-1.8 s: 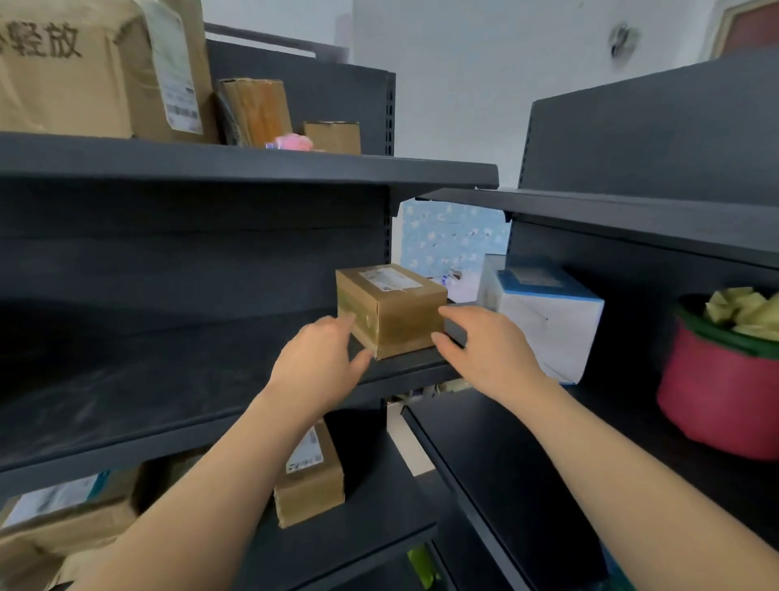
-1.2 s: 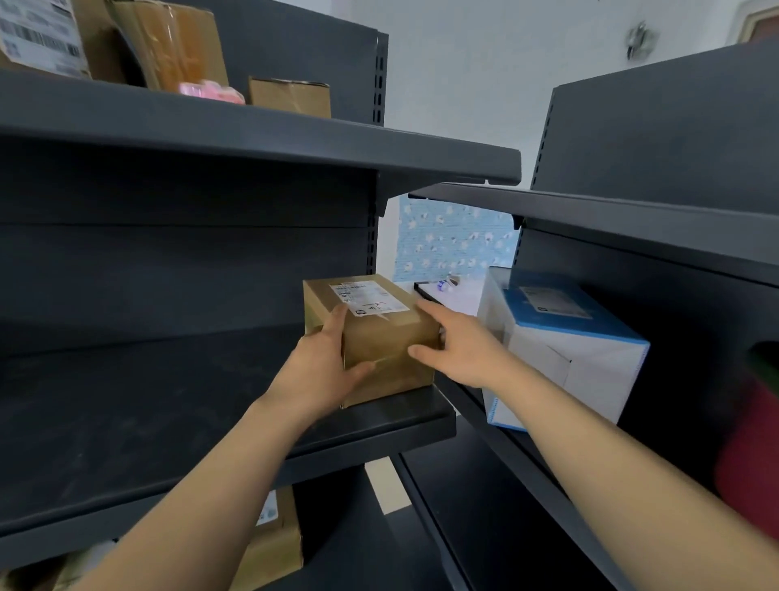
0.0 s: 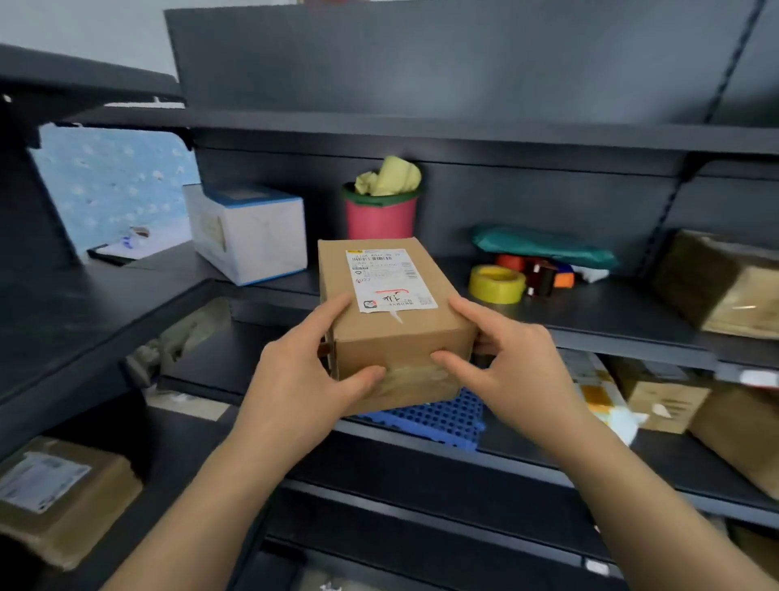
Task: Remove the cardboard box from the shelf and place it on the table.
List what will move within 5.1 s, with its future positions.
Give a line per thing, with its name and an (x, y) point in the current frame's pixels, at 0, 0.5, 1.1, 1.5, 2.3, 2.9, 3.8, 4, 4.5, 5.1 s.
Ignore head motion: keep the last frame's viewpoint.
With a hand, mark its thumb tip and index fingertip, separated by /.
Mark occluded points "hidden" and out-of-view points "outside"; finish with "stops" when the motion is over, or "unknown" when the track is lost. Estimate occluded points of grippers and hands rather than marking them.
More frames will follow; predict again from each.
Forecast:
cardboard box with red-marked shipping label: (393, 320) outside hidden hidden hidden hidden hidden hidden hidden hidden
left hand: (387, 374)/(358, 284) outside unknown
right hand: (434, 359)/(447, 289) outside unknown

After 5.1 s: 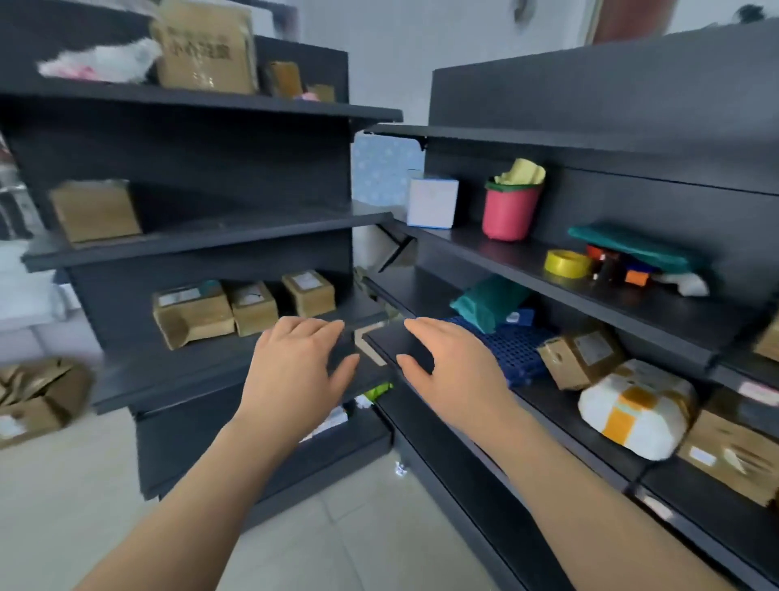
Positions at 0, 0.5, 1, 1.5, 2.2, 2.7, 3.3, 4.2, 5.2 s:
cardboard box marked 1-8: (96, 211) (96, 211) (96, 211) (95, 200) (121, 192) (204, 201) (379, 273) outside hidden
left hand: (352, 360)/(337, 334) (229, 266)/(210, 247) (124, 223)/(102, 208) (87, 206)/(55, 177) (117, 211)/(96, 177) (189, 219)/(183, 179) (344, 287)/(365, 235) outside unknown
right hand: (403, 355)/(409, 322) (267, 256)/(264, 234) (178, 217)/(176, 201) (123, 195)/(127, 179) (134, 198)/(139, 170) (203, 212)/(224, 181) (359, 286)/(400, 250) unknown

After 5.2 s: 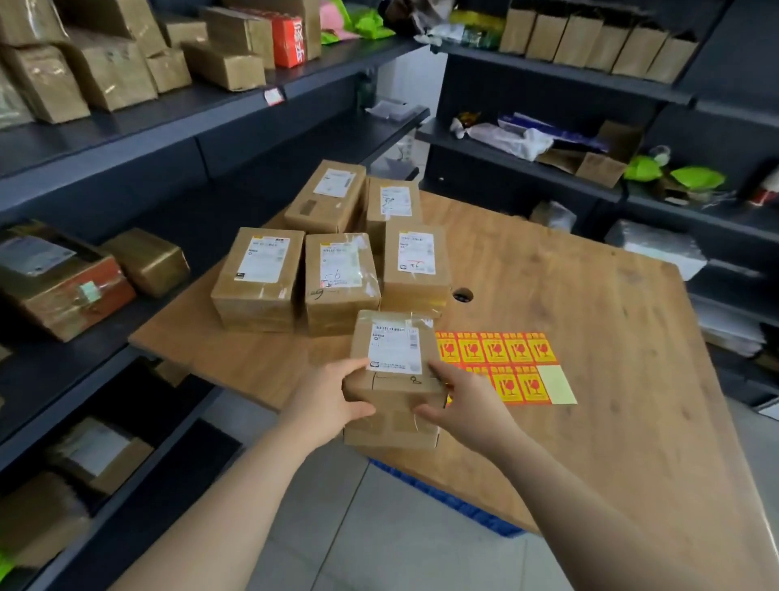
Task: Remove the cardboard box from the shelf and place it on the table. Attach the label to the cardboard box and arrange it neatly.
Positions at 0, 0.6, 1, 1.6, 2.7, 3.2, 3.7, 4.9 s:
cardboard box marked 1-8: (393, 378) (382, 344) (381, 334) stops
red and yellow fragile sticker: (531, 384) (531, 384) (531, 384) (531, 384) (531, 384) (531, 384) (531, 385) (579, 366)
left hand: (376, 410)/(369, 352) (354, 383)/(359, 341) (362, 343)/(363, 322) (497, 343)/(490, 325) (508, 383)/(497, 346) (509, 382)/(497, 346) (509, 382)/(496, 347) (523, 367)/(519, 351)
right hand: (417, 406)/(420, 366) (392, 388)/(403, 345) (409, 357)/(422, 330) (552, 364)/(558, 344) (535, 376)/(533, 373) (535, 375)/(531, 369) (536, 365)/(535, 369) (592, 354)/(593, 359)

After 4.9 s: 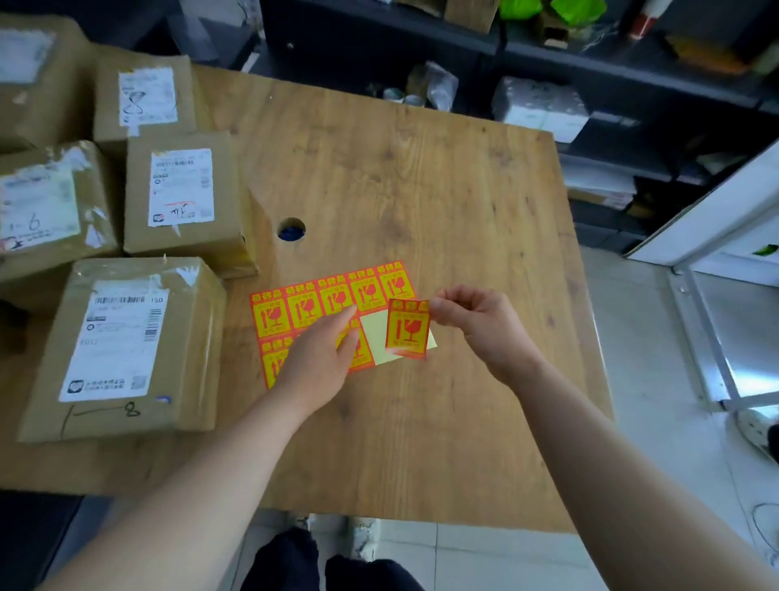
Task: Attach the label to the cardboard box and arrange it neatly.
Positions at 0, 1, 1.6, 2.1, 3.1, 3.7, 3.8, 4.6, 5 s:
red and yellow fragile sticker: (408, 327) (125, 409) (134, 387) (137, 388) (135, 391) (137, 392) (140, 392) (133, 395) (133, 395)
left hand: (355, 328)/(354, 303) (109, 416)/(110, 432) (124, 378)/(117, 394) (126, 378)/(120, 396) (121, 382)/(103, 364) (122, 392)/(134, 333) (123, 391)/(135, 334) (116, 390)/(139, 345) (119, 415)/(148, 375)
right hand: (429, 301)/(428, 309) (168, 381)/(183, 372) (166, 383)/(174, 401) (172, 378)/(165, 395) (171, 384)/(183, 377) (159, 388)/(174, 333) (160, 389)/(177, 332) (147, 395)/(164, 343) (144, 409)/(158, 354)

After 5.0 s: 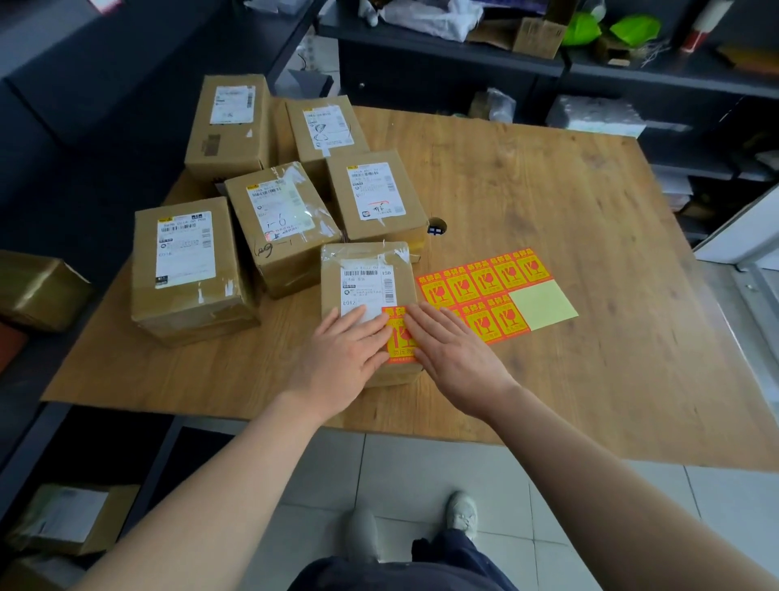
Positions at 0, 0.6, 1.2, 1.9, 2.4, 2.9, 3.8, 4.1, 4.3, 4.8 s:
cardboard box with red-marked shipping label: (377, 200) (377, 200) (377, 200) (377, 200) (377, 200) (377, 200) (377, 200) (377, 200) (379, 212) (400, 232)
cardboard box marked 1-8: (370, 302) (370, 302) (389, 306) (567, 142) (579, 119) (568, 130) (563, 137) stops
red and yellow fragile sticker: (400, 334) (400, 334) (423, 324) (599, 154) (604, 123) (591, 134) stops
left hand: (387, 352)/(392, 326) (388, 347)/(393, 312) (371, 337)/(356, 314) (555, 152)/(538, 145) (570, 125)/(557, 121) (561, 135)/(551, 127) (512, 156)/(497, 144) (423, 201)/(397, 178) (396, 223)/(358, 201) (403, 251)/(375, 230)
right hand: (410, 345)/(404, 308) (412, 340)/(404, 304) (433, 329)/(435, 340) (612, 152)/(596, 168) (613, 118)/(604, 134) (597, 132)/(590, 148) (556, 137)/(552, 129) (472, 177)/(471, 171) (430, 205)/(436, 203) (445, 236)/(451, 234)

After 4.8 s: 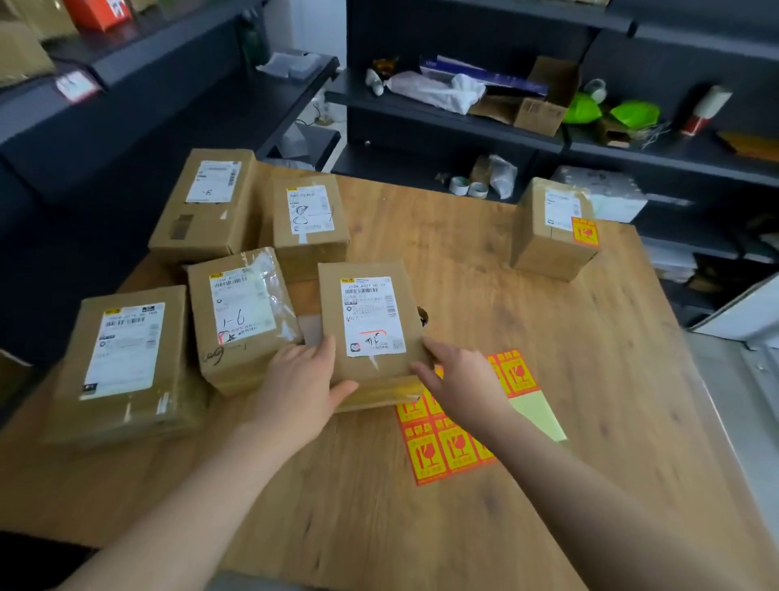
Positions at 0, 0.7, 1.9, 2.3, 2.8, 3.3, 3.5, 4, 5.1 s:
cardboard box with red-marked shipping label: (371, 331) (343, 431) (326, 433) stops
red and yellow fragile sticker: (486, 447) (486, 447) (486, 447) (486, 447) (486, 447) (486, 447) (486, 447) (485, 434) (513, 423)
left hand: (362, 374)/(335, 344) (327, 523)/(298, 463) (469, 436)/(445, 393) (468, 435)/(443, 391) (467, 438)/(443, 393) (468, 436)/(444, 393) (468, 437)/(443, 393) (467, 438)/(443, 393) (488, 424)/(485, 424)
right hand: (411, 359)/(420, 351) (390, 503)/(396, 472) (497, 420)/(492, 403) (492, 418)/(486, 404) (491, 417)/(485, 404) (489, 398)/(487, 401) (489, 395)/(488, 399) (489, 400)/(488, 402) (525, 388)/(527, 399)

